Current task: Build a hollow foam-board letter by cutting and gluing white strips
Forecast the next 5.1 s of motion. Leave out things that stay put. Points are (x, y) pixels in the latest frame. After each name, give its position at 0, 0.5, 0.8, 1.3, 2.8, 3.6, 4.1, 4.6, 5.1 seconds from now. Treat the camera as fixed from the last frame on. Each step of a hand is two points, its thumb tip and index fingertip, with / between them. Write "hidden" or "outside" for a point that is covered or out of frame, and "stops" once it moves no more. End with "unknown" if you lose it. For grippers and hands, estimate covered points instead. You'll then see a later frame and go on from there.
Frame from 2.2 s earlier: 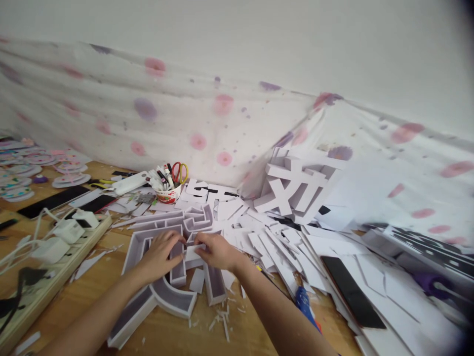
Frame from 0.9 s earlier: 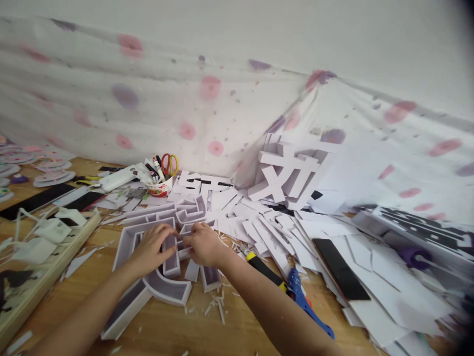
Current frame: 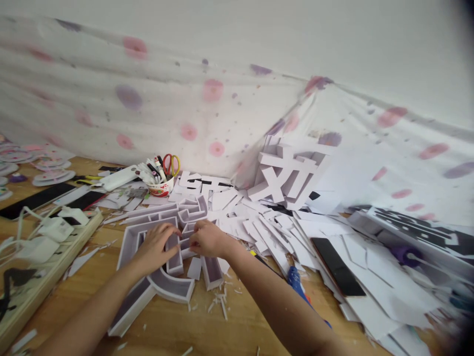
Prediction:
left hand: (177, 244)/(180, 236) (176, 244)/(180, 236) (176, 244)/(180, 236) (183, 245)/(186, 235) stops
right hand: (190, 249)/(191, 247) (190, 250)/(191, 247) (190, 249)/(191, 247) (189, 250)/(191, 247) (187, 252)/(190, 251) (200, 242)/(203, 244) stops

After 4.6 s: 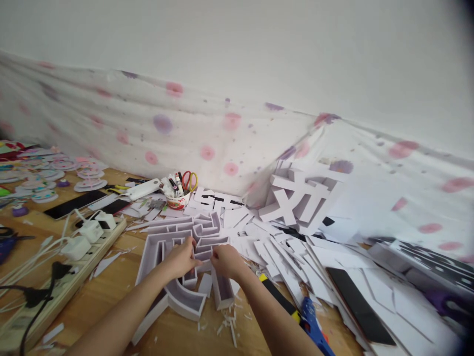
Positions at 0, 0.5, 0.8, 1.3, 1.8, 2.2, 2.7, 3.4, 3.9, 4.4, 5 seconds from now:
right hand: (215, 257)/(213, 260) (212, 256)/(213, 259) (212, 255)/(213, 259) (210, 255)/(214, 258) (201, 264)/(207, 262) (202, 263)/(206, 264) (202, 264)/(206, 263) (201, 263)/(207, 262) (205, 265)/(210, 262) (206, 264)/(210, 262) (207, 261)/(207, 259)

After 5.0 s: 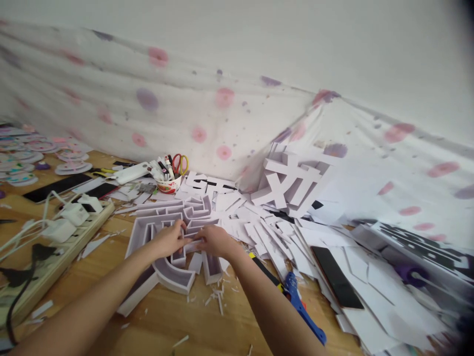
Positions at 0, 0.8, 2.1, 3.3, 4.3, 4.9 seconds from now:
small rectangular foam offcut: hidden hidden hidden (237, 226) (246, 213) (219, 242)
left hand: (191, 238)/(187, 231) (211, 236)/(213, 233) (216, 232)/(220, 235) (199, 221)/(195, 218) (193, 222)/(187, 226) (200, 236)/(203, 225)
right hand: (196, 242)/(197, 240) (229, 213)/(208, 217) (230, 215)/(209, 221) (242, 222)/(240, 222) (250, 212)/(251, 213) (214, 251)/(216, 256)

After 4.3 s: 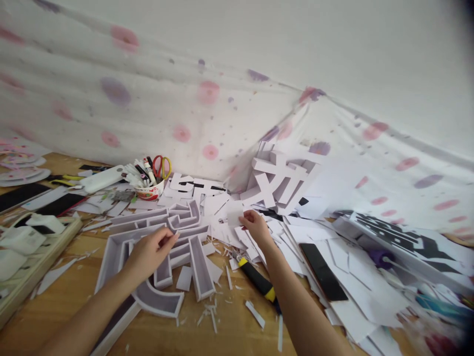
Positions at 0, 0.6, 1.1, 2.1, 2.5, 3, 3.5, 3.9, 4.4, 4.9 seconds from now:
small rectangular foam offcut: (236, 219) (209, 255) (199, 270) (230, 241) stops
left hand: (178, 237)/(172, 242) (188, 252)/(191, 238) (189, 257)/(190, 235) (191, 246)/(187, 242) (174, 240)/(166, 253) (175, 245)/(167, 255) stops
right hand: (240, 217)/(242, 218) (204, 266)/(207, 270) (200, 273)/(204, 281) (239, 243)/(235, 247) (251, 238)/(248, 233) (234, 227)/(231, 223) (211, 231)/(216, 213) (216, 225)/(217, 218) (223, 202)/(228, 196) unknown

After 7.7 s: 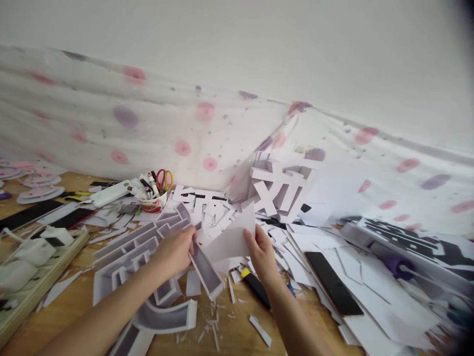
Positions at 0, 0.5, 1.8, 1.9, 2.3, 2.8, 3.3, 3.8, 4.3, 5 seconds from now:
hollow foam-board letter: (152, 272) (146, 274) (137, 284) (137, 284) (134, 279) (133, 280) (133, 282) (131, 288) (131, 288) (132, 295)
tapered foam-board offcut: (231, 238) (228, 233) (239, 219) stops
large angular foam-board piece: hidden hidden (200, 232) (200, 232) (192, 227) (212, 203) (224, 189) (205, 218) (224, 218) (208, 218)
left hand: (181, 255)/(195, 244) (188, 253)/(193, 239) (181, 256)/(183, 250) (178, 254)/(180, 249) (171, 260)/(175, 258) (172, 261)/(176, 258) (175, 254)/(176, 249) (182, 230)/(178, 226) (190, 259)/(191, 252) (184, 266)/(186, 253)
right hand: (246, 229)/(241, 230) (239, 226)/(239, 220) (243, 227)/(248, 217) (234, 228)/(239, 218) (196, 241)/(196, 223) (210, 191)/(216, 183) (214, 187)/(229, 166) (210, 232)/(200, 215) (210, 245)/(212, 242) (204, 254)/(203, 253)

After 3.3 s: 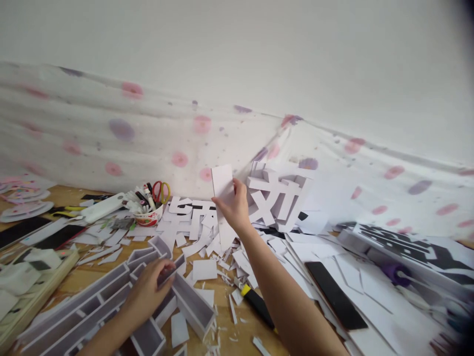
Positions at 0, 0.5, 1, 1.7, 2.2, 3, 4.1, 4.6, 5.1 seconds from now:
hollow foam-board letter: (128, 309) (126, 316) (126, 316) (127, 323) (130, 317) (131, 315) (128, 317) (132, 317) (129, 320)
large angular foam-board piece: (224, 205) (205, 235) (225, 235) (208, 233) (205, 239) (200, 238) (210, 242) stops
yellow and black utility knife: (257, 305) (257, 305) (257, 305) (257, 305) (257, 305) (257, 305) (257, 305) (259, 303) (265, 267)
left hand: (173, 273)/(173, 267) (181, 247)/(176, 242) (189, 278)/(190, 270) (183, 285)/(185, 271) (189, 284)/(190, 270) (189, 282)/(189, 270) (193, 283)/(192, 277) stops
right hand: (213, 200)/(227, 179) (209, 248)/(199, 230) (210, 262)/(211, 259) (204, 272)/(203, 271) (206, 271)/(205, 273) (207, 274)/(206, 276) (220, 275)/(220, 267) (256, 307)/(256, 296) (259, 265)/(260, 257)

